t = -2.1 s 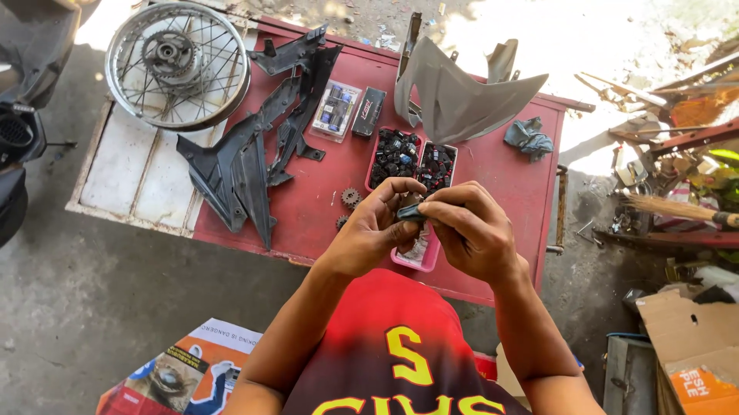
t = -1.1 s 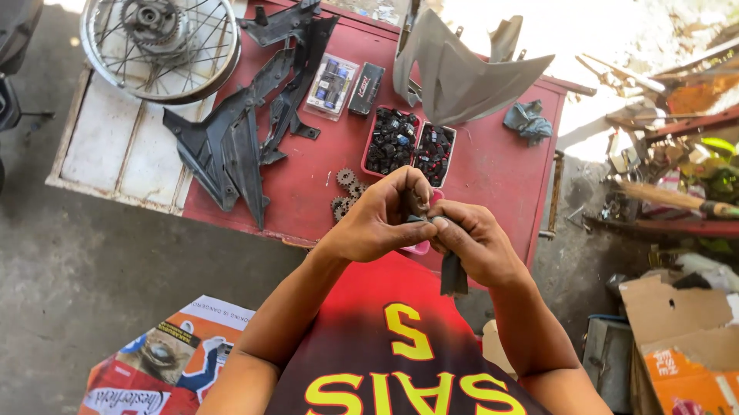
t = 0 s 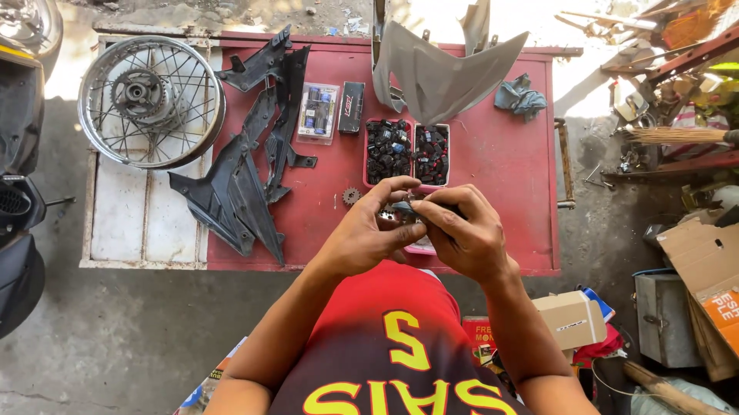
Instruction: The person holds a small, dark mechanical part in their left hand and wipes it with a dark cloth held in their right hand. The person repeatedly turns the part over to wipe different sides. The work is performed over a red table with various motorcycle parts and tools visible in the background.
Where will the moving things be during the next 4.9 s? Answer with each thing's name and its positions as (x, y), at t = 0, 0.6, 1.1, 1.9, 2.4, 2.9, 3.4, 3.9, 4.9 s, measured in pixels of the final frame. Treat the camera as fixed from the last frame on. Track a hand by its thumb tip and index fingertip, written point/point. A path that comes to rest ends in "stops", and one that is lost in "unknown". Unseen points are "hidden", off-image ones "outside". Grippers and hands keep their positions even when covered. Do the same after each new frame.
small metal sprocket: (404, 207) (413, 210) (391, 200) (404, 213) (400, 201) (393, 190) (395, 193) (401, 194) (390, 188)
dark grey-green cloth: (423, 212) (429, 219) (424, 211) (453, 244) (416, 209) (424, 208) (424, 206) (422, 235) (440, 201)
left hand: (428, 227)/(419, 183) (417, 207)/(417, 192) (406, 201)/(404, 178) (434, 235)/(423, 204) (426, 228)/(409, 171) (408, 200)/(405, 167) (412, 201)/(417, 172) (417, 208)/(413, 187) (413, 205)/(409, 170)
right hand: (422, 204)/(412, 203) (424, 215)/(420, 208) (412, 208)/(408, 196) (433, 204)/(439, 223) (421, 198)/(414, 194) (409, 207)/(411, 196) (410, 203)/(410, 197) (415, 216)/(408, 230) (438, 184)/(430, 186)

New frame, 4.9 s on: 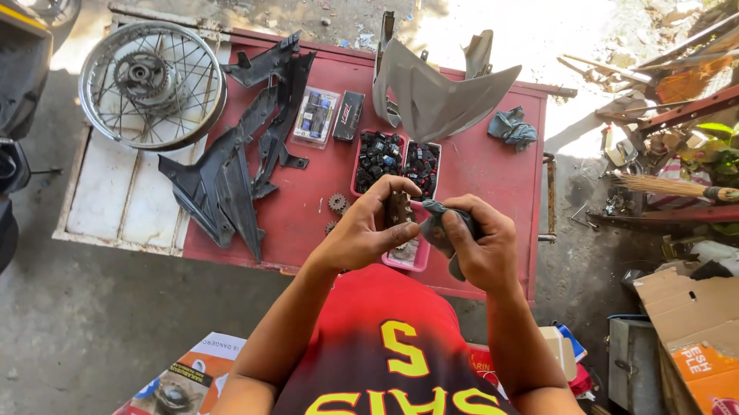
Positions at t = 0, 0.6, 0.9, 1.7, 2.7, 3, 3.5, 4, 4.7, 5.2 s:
small metal sprocket: (400, 210) (404, 208) (407, 213) (407, 231) (414, 221) (412, 222) (409, 223) (415, 229) (424, 223) (420, 219)
dark grey-green cloth: (445, 228) (426, 217) (438, 228) (438, 274) (426, 228) (443, 240) (440, 241) (432, 244) (441, 227) (442, 228)
left hand: (419, 229)/(419, 195) (409, 213)/(419, 194) (418, 218)/(422, 198) (430, 244)/(423, 228) (439, 236)/(437, 208) (429, 232)/(436, 208) (420, 231)/(427, 207) (414, 225)/(417, 214) (426, 230)/(434, 224) (420, 232)/(424, 235)
right hand: (445, 212)/(437, 213) (417, 223)/(414, 213) (425, 222)/(423, 211) (433, 241)/(428, 246) (429, 231)/(422, 221) (431, 239)/(429, 232) (430, 236)/(430, 228) (428, 238)/(424, 228) (432, 236)/(433, 229) (429, 235)/(429, 235)

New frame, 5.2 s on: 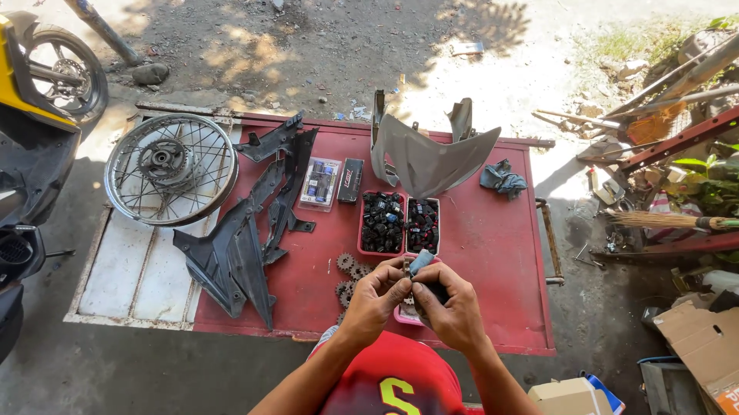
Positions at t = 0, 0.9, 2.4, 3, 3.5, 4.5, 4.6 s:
small metal sprocket: (406, 273) (394, 252) stops
dark grey-green cloth: (427, 280) (424, 279) (420, 278) (419, 285) (411, 295) stops
left hand: (407, 285)/(412, 288) (403, 272)/(401, 259) (408, 277)/(402, 251) (407, 282)/(403, 250) (403, 276)/(399, 256) stops
right hand: (416, 288)/(416, 288) (426, 272)/(426, 264) (402, 266)/(403, 262) (408, 272)/(406, 262) (409, 273)/(408, 272) (411, 271)/(410, 263) (415, 267)/(412, 262)

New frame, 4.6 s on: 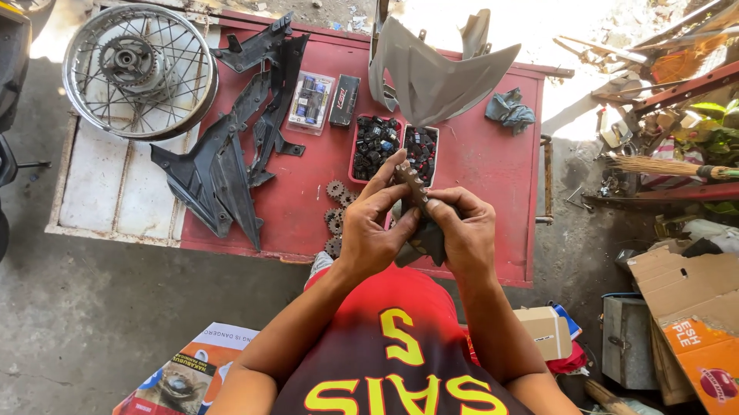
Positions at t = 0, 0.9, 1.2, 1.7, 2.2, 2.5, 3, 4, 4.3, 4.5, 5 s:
dark grey-green cloth: (425, 232) (450, 174) (424, 186) (424, 201) (421, 209) (412, 206) (424, 228) (418, 218) (422, 217) (430, 212) (426, 205)
left hand: (421, 211)/(419, 190) (414, 209)/(411, 191) (425, 210)/(421, 192) (420, 212)/(419, 195) (420, 210)/(420, 198) (426, 214)/(415, 198) (421, 226)/(411, 209) (416, 213)/(412, 197) (414, 216)/(410, 200) (417, 214)/(414, 197) (414, 208)/(413, 192)
right hand: (429, 202)/(427, 196) (449, 190)/(455, 184) (419, 199)/(419, 193) (428, 201)/(426, 201) (425, 212)/(425, 189) (425, 208)/(428, 201) (427, 214)/(425, 208) (416, 213)/(422, 205) (427, 208)/(427, 204) (444, 198)/(440, 189) (433, 199)/(429, 184)

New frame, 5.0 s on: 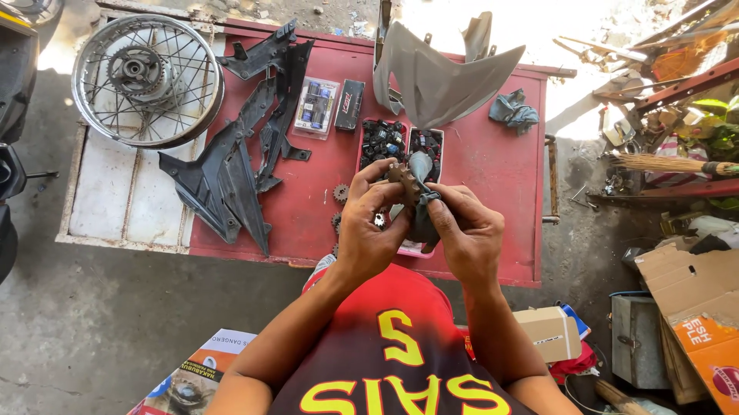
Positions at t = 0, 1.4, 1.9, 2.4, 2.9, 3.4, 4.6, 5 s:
dark grey-green cloth: (424, 205) (413, 210) (410, 212) (408, 195) (419, 200) (418, 197) (418, 213) (439, 215)
left hand: (411, 208)/(411, 191) (410, 208)/(409, 196) (411, 210)/(405, 206) (404, 205)/(403, 197) (407, 203)/(410, 203) (404, 203)/(411, 198) stops
right hand: (431, 198)/(427, 183) (423, 207)/(417, 192) (416, 215)/(414, 204) (415, 208)/(415, 193) (427, 213)/(424, 205) (422, 208)/(423, 194) (425, 212)/(432, 213) (460, 202)/(460, 198)

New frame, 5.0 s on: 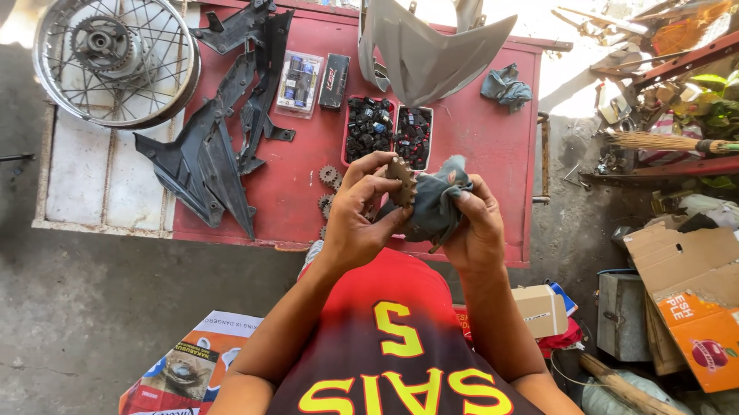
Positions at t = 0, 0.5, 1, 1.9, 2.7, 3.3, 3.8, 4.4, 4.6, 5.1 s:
dark grey-green cloth: (438, 204) (418, 194) (431, 205) (417, 196) (429, 210) (421, 209) (411, 206) (435, 195) (421, 198) (415, 207)
left hand: (413, 207)/(403, 186) (410, 212)/(405, 189) (416, 216)/(414, 198) (401, 205)/(400, 191) (418, 224)/(404, 206) (419, 212)/(408, 193) (407, 209)/(399, 197) (409, 209)/(403, 192) (411, 201)/(408, 185) (419, 210)/(406, 196)
right hand: (459, 190)/(459, 186) (417, 200)/(422, 194) (426, 211)/(434, 208) (414, 202)/(418, 191) (424, 199)/(432, 200) (429, 196)/(423, 185) (409, 205)/(411, 198) (455, 177)/(447, 175) (418, 196)/(417, 181) (414, 209)/(418, 200)

